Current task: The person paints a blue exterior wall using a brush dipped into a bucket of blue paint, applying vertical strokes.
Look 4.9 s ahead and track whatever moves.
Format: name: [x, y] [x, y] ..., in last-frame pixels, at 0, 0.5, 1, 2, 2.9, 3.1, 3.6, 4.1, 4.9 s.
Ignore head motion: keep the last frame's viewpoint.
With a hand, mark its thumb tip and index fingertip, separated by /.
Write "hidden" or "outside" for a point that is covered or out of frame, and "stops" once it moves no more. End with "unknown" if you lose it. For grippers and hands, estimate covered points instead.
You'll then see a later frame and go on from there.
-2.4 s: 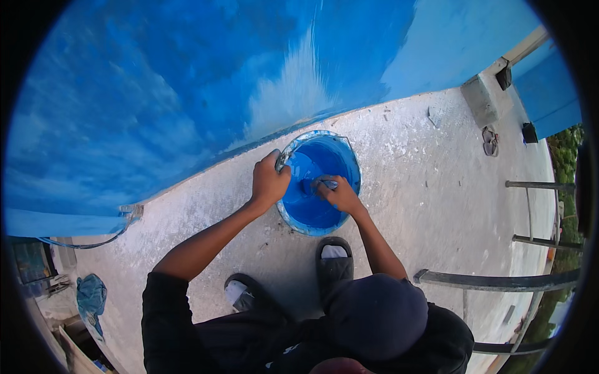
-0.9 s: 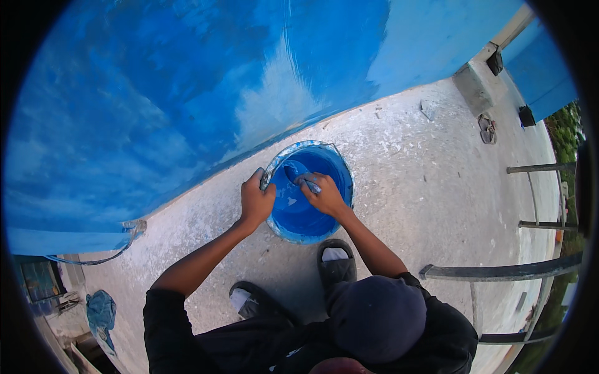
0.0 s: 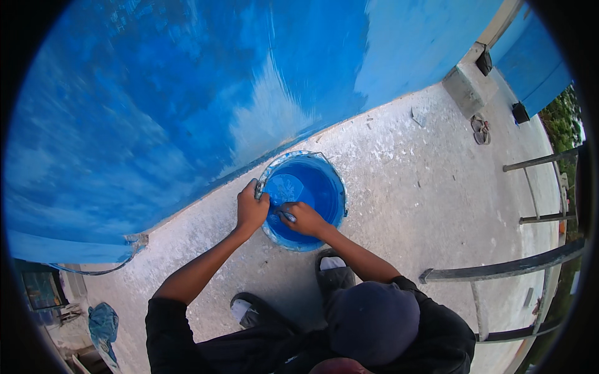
blue paint bucket: [301, 201] [276, 211] [272, 218] [264, 221] [280, 220] [284, 217] [263, 236] stops
blue paintbrush: [280, 211] [307, 129] [298, 127] [305, 117] [312, 109] [316, 126] [323, 110] [321, 134] [320, 135]
left hand: [261, 188]/[256, 182] [237, 217]/[239, 212] [233, 228]/[234, 225] [225, 232]/[226, 227] [239, 224]/[241, 217] [243, 224]/[245, 216] [223, 234]/[228, 225] stops
right hand: [282, 216]/[279, 212] [326, 130]/[313, 131] [308, 131]/[299, 131] [317, 115]/[306, 113] [327, 114]/[315, 107] [327, 128]/[318, 124] [338, 116]/[325, 110] [328, 133]/[321, 129] [327, 132]/[318, 130]

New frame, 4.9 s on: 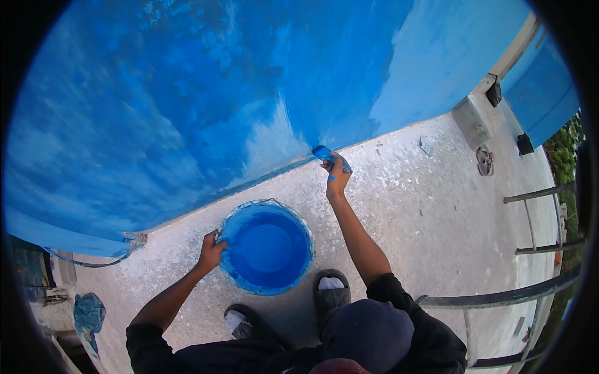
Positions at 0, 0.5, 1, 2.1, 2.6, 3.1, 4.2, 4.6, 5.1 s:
blue paint bucket: [266, 248] [266, 248] [266, 248] [266, 248] [266, 247] [267, 246] [275, 246] [285, 246] [288, 246]
blue paintbrush: [330, 158] [339, 161] [345, 157] [343, 157] [346, 158] [330, 165] [308, 188] [300, 227] [299, 235]
left hand: [226, 244]/[229, 237] [224, 244]/[228, 236] [225, 244]/[230, 236] [226, 243]/[229, 237] [226, 243]/[229, 235] [227, 243]/[229, 237] [235, 242]/[236, 237] [249, 235]/[247, 229] [253, 236]/[250, 233]
right hand: [338, 156]/[330, 152] [347, 159]/[341, 154] [356, 157]/[349, 151] [352, 159]/[345, 153] [357, 160]/[349, 154] [340, 167]/[331, 163] [323, 184]/[311, 185] [294, 229]/[295, 228] [294, 237]/[294, 236]

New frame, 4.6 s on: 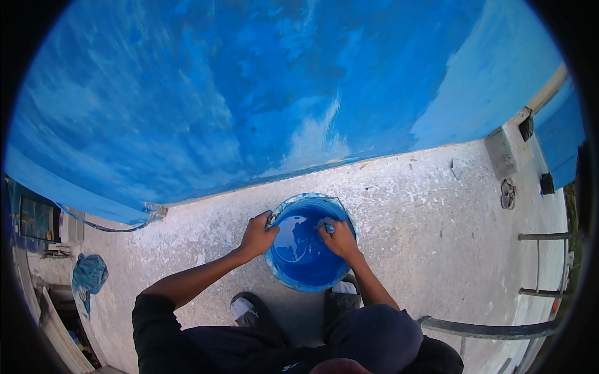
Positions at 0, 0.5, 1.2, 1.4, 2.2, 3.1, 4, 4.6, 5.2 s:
blue paint bucket: [310, 243] [313, 244] [314, 243] [314, 243] [313, 251] [321, 248] [320, 247] [321, 255] [323, 247]
blue paintbrush: [327, 227] [324, 235] [320, 233] [317, 234] [304, 239] [304, 244] [316, 230] [326, 229] [332, 230]
left hand: [276, 226]/[275, 220] [280, 228]/[277, 224] [282, 227]/[276, 226] [283, 227]/[276, 226] [275, 249]/[274, 241] [294, 230]/[290, 219] [294, 231]/[290, 216] [303, 242]/[301, 230] [303, 229]/[301, 220]
right hand: [321, 228]/[321, 227] [319, 236]/[319, 235] [316, 232]/[311, 236] [313, 232]/[309, 236] [300, 240]/[298, 240] [299, 248]/[298, 242] [309, 231]/[304, 232] [319, 227]/[313, 231] [334, 227]/[325, 231]

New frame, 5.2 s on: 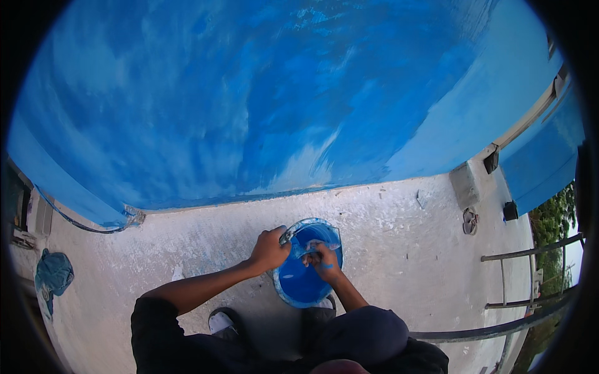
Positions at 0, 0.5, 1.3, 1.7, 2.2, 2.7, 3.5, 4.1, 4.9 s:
blue paint bucket: [307, 263] [289, 252] [263, 253] [260, 253] [259, 254] [256, 254] stops
blue paintbrush: [314, 248] [346, 210] [336, 178] [332, 180] [357, 167] [336, 186] [351, 177] [337, 190] [338, 196]
left hand: [289, 245]/[286, 236] [262, 231]/[261, 226] [228, 240]/[231, 234] [225, 239]/[229, 234] [222, 241]/[227, 237] [221, 242]/[225, 238] stops
right hand: [316, 245]/[308, 248] [364, 216]/[357, 215] [346, 179]/[339, 176] [342, 186]/[335, 182] [364, 176]/[356, 171] [342, 187]/[334, 186] [358, 183]/[351, 181] [341, 191]/[335, 189] [342, 195]/[336, 193]

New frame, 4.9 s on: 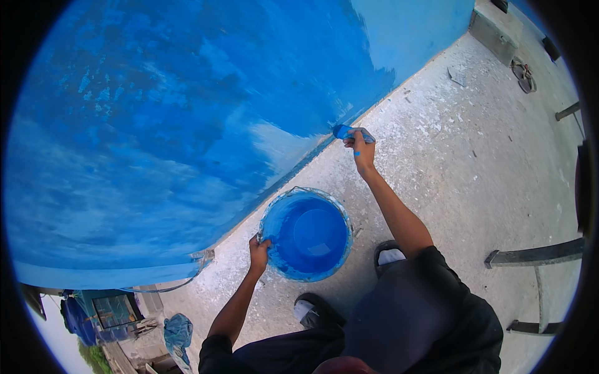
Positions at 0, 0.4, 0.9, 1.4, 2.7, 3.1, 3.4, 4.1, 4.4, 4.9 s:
blue paintbrush: [352, 135] [318, 138] [345, 143] [326, 136] [331, 140] [329, 139] [338, 147] [350, 145] [375, 116] [336, 151]
right hand: [355, 131]/[347, 133] [330, 135]/[321, 138] [348, 139]/[341, 141] [332, 133]/[322, 135] [339, 137]/[330, 137] [336, 138]/[327, 139] [343, 144]/[337, 145] [353, 140]/[346, 140] [373, 120]/[367, 119] [340, 158]/[335, 156]

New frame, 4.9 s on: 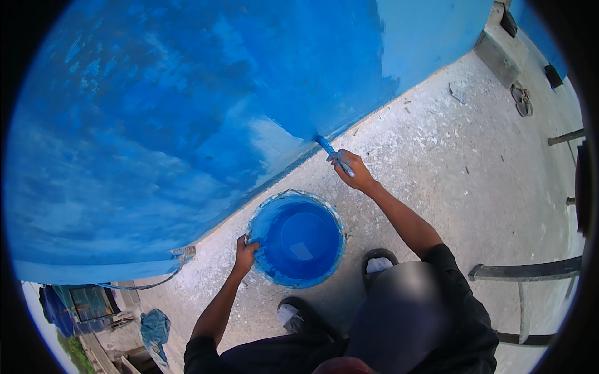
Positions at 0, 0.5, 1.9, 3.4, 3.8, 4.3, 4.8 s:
blue paintbrush: [333, 154] [336, 150] [367, 119] [373, 116] [361, 129] [331, 142] [353, 140]
right hand: [337, 163]/[332, 160] [337, 157]/[333, 154] [367, 125]/[362, 120] [376, 119]/[369, 115] [365, 131]/[357, 129] [330, 149]/[324, 148] [355, 143]/[351, 139]

